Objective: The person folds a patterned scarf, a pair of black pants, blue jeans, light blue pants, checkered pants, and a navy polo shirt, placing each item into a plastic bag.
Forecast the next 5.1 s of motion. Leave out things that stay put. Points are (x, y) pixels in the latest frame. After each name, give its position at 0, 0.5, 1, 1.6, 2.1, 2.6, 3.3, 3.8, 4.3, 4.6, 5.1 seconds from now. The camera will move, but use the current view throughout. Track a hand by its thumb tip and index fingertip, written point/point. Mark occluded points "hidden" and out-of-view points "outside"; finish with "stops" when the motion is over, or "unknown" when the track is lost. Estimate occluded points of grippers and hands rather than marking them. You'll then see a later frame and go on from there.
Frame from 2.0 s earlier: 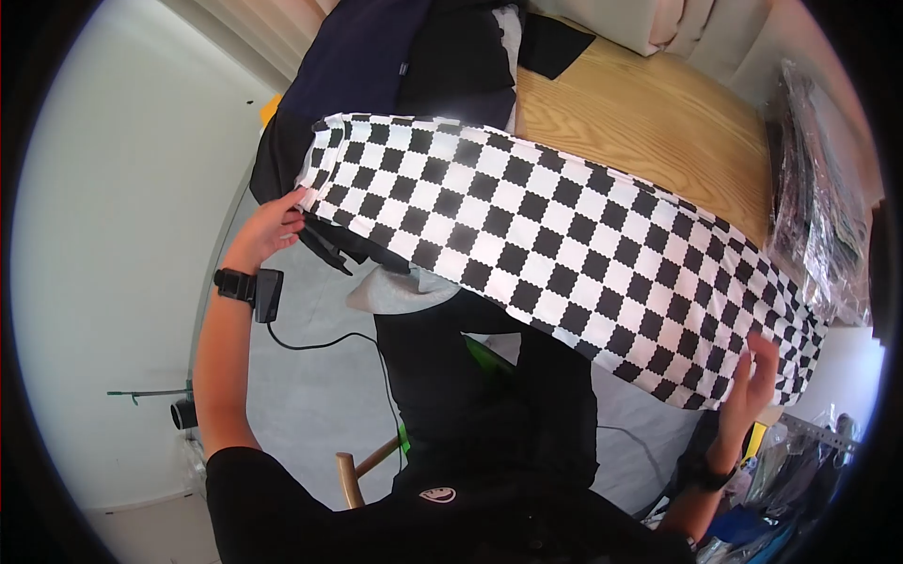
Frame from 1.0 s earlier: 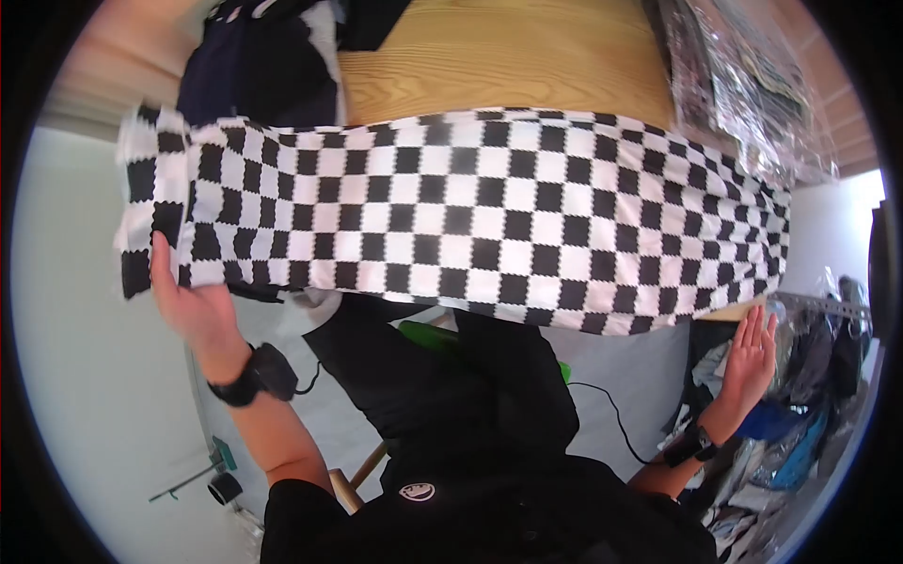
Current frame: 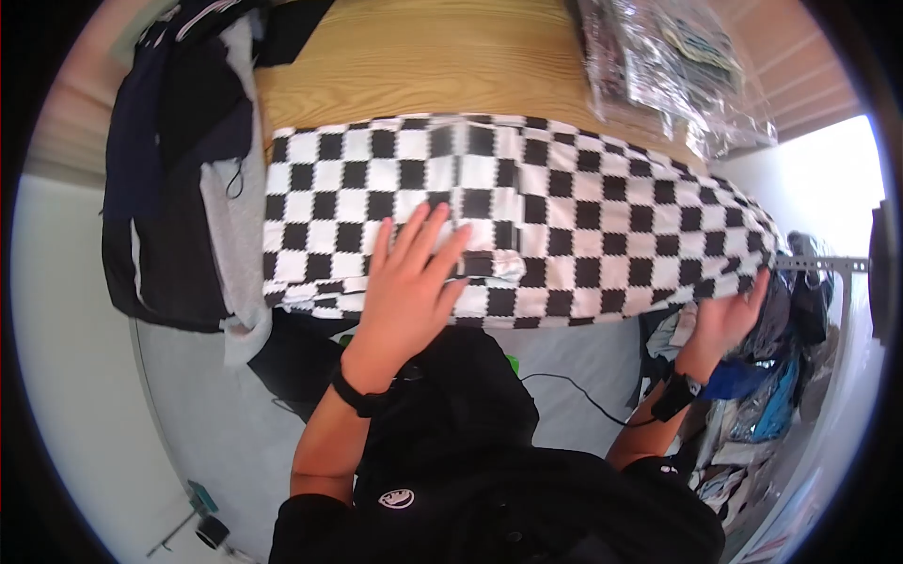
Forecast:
black and white checkered pants: (515, 219) (365, 186) (393, 214) (462, 144) (462, 144) (462, 144) (462, 144) (460, 170) (447, 201) (474, 251) (533, 285)
clear plastic bag: hidden hidden hidden hidden hidden (857, 379) (382, 122) (353, 39) stops
left hand: (460, 279)/(470, 227) (456, 372)/(452, 306) (274, 272)/(260, 245) (330, 286)/(304, 249) (353, 207)/(336, 183) (405, 243)/(368, 184) (420, 278)/(408, 237) (395, 292)/(374, 258) (409, 306)/(410, 266) (475, 421)/(471, 323) (339, 139)/(351, 107)
right hand: (764, 275)/(757, 240) (356, 317)/(306, 241) (496, 321)/(508, 271) (717, 288)/(748, 270) (854, 353)/(868, 349) (845, 379)/(853, 381) (355, 286)/(310, 278) (516, 196)/(540, 135) (518, 251)/(520, 204) (490, 324)/(480, 279) (556, 386)/(556, 325)

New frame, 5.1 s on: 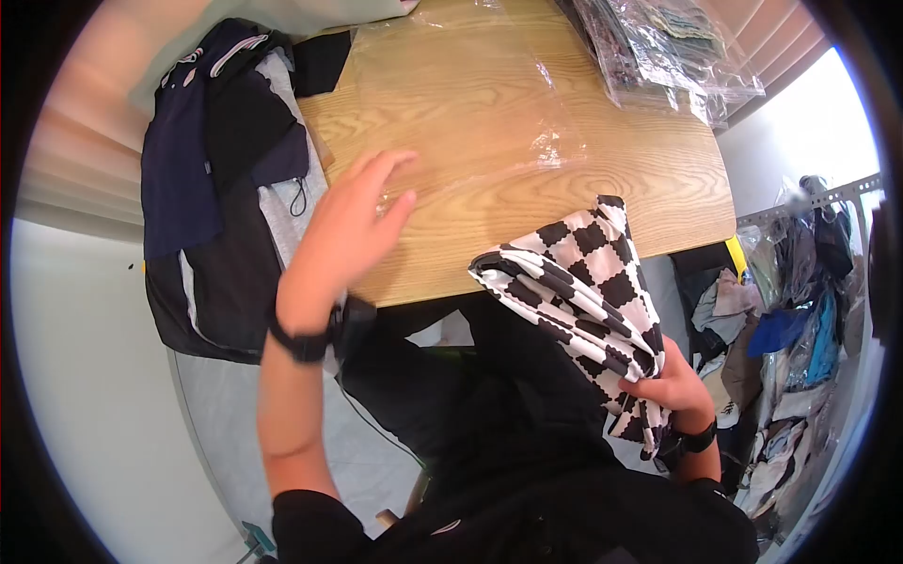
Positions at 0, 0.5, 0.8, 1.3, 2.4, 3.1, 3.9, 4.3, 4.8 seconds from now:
black and white checkered pants: (586, 303) (533, 307) (541, 259) (504, 218) (495, 159) (493, 146) (586, 235) outside outside
clear plastic bag: (459, 106) (484, 115) (501, 123) (501, 116) (490, 143) (495, 153) (586, 234) outside outside
left hand: (412, 193)/(417, 162) (442, 171)/(444, 158) (424, 209)/(445, 178) (402, 287)/(392, 273) (514, 308)/(524, 265) (501, 278)/(505, 237) (425, 313)/(408, 290) (443, 240)/(433, 220) (441, 246)/(438, 230)
right hand: (626, 384)/(615, 332) (619, 402)/(599, 347) (595, 339)/(579, 283) (523, 273)/(542, 208) (573, 197)/(556, 182) (569, 303)/(553, 275) (712, 268)/(666, 246) unknown

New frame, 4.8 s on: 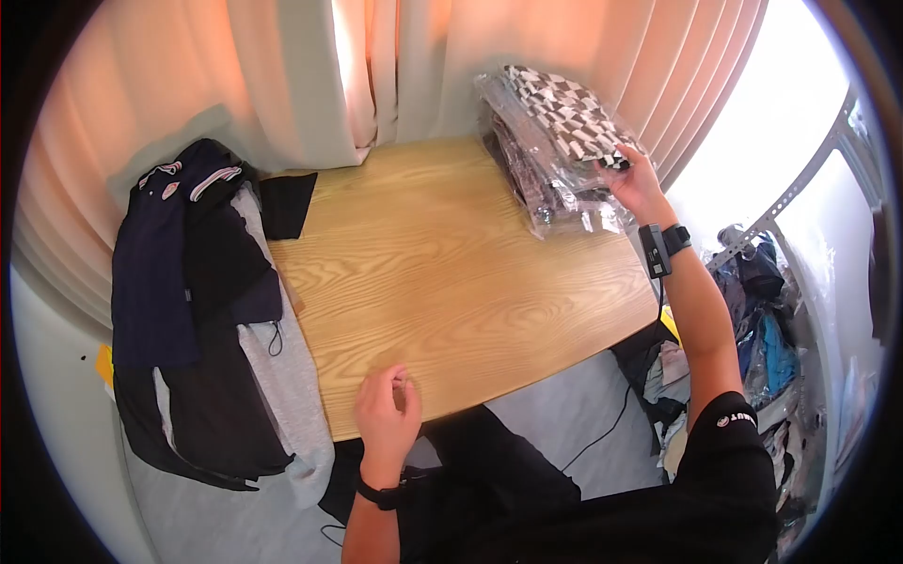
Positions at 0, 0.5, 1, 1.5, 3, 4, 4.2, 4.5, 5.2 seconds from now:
navy polo shirt with striped trim: (152, 268) (152, 268) (152, 268) (152, 268) (330, 415) (289, 410) (338, 395) (392, 365) (395, 370)
left hand: (409, 382)/(406, 369) (411, 381)/(409, 369) (394, 388)/(390, 377) (220, 351)/(189, 324) outside/(375, 548) (342, 519)/(325, 494) (303, 508)/(291, 483) (273, 409)/(256, 391) (284, 429)/(259, 397)
right hand: (622, 143)/(611, 140) (616, 150)/(606, 149) (640, 290)/(627, 287) (505, 366)/(509, 358) (323, 281)/(314, 266) (272, 308)/(273, 287) (372, 256)/(367, 242) (524, 251)/(521, 232) (477, 263)/(469, 250)

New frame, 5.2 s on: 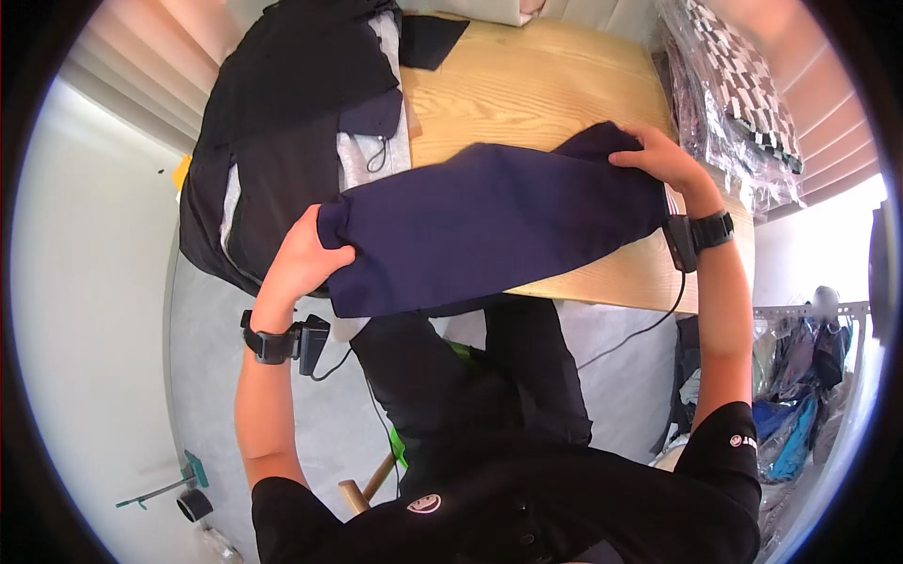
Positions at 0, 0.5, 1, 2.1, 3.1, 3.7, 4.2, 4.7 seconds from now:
navy polo shirt with striped trim: (494, 226) (493, 167) (493, 167) (512, 176) (507, 182) (505, 184) (519, 188) (526, 196)
left hand: (353, 246)/(339, 208) (308, 219)/(310, 180) (374, 234)/(369, 212) (522, 266)/(522, 222) (580, 301)/(593, 269) (568, 287)/(577, 258) (564, 277)/(577, 234) (549, 267)/(569, 250)
right hand: (615, 157)/(610, 143) (673, 195)/(670, 155) (620, 206)/(633, 156) (642, 279)/(628, 260) (622, 178)/(635, 135) (617, 192)/(623, 176) (647, 276)/(636, 262) (651, 286)/(647, 282)

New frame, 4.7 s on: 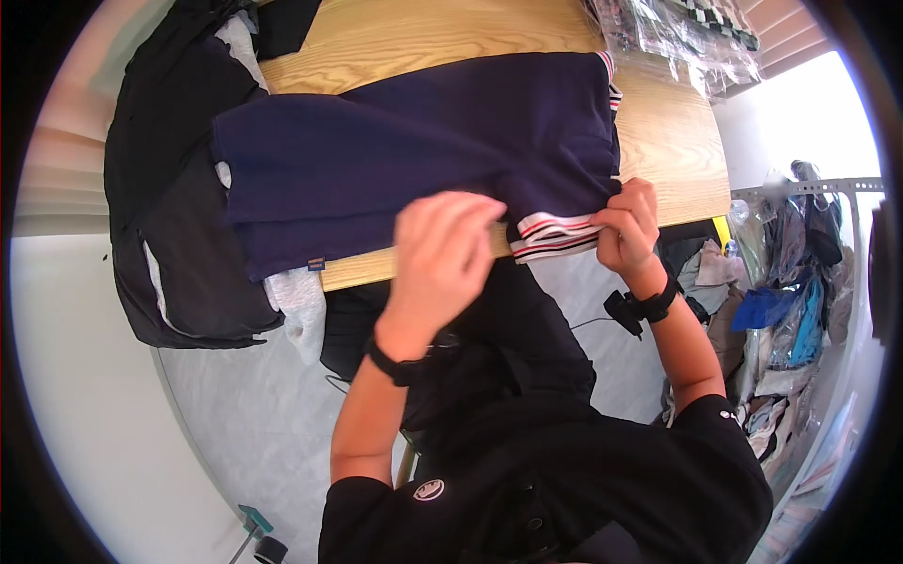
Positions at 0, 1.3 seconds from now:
left hand: (482, 230)/(497, 206) (290, 265)/(283, 244)
right hand: (613, 212)/(606, 211) (559, 233)/(572, 206)

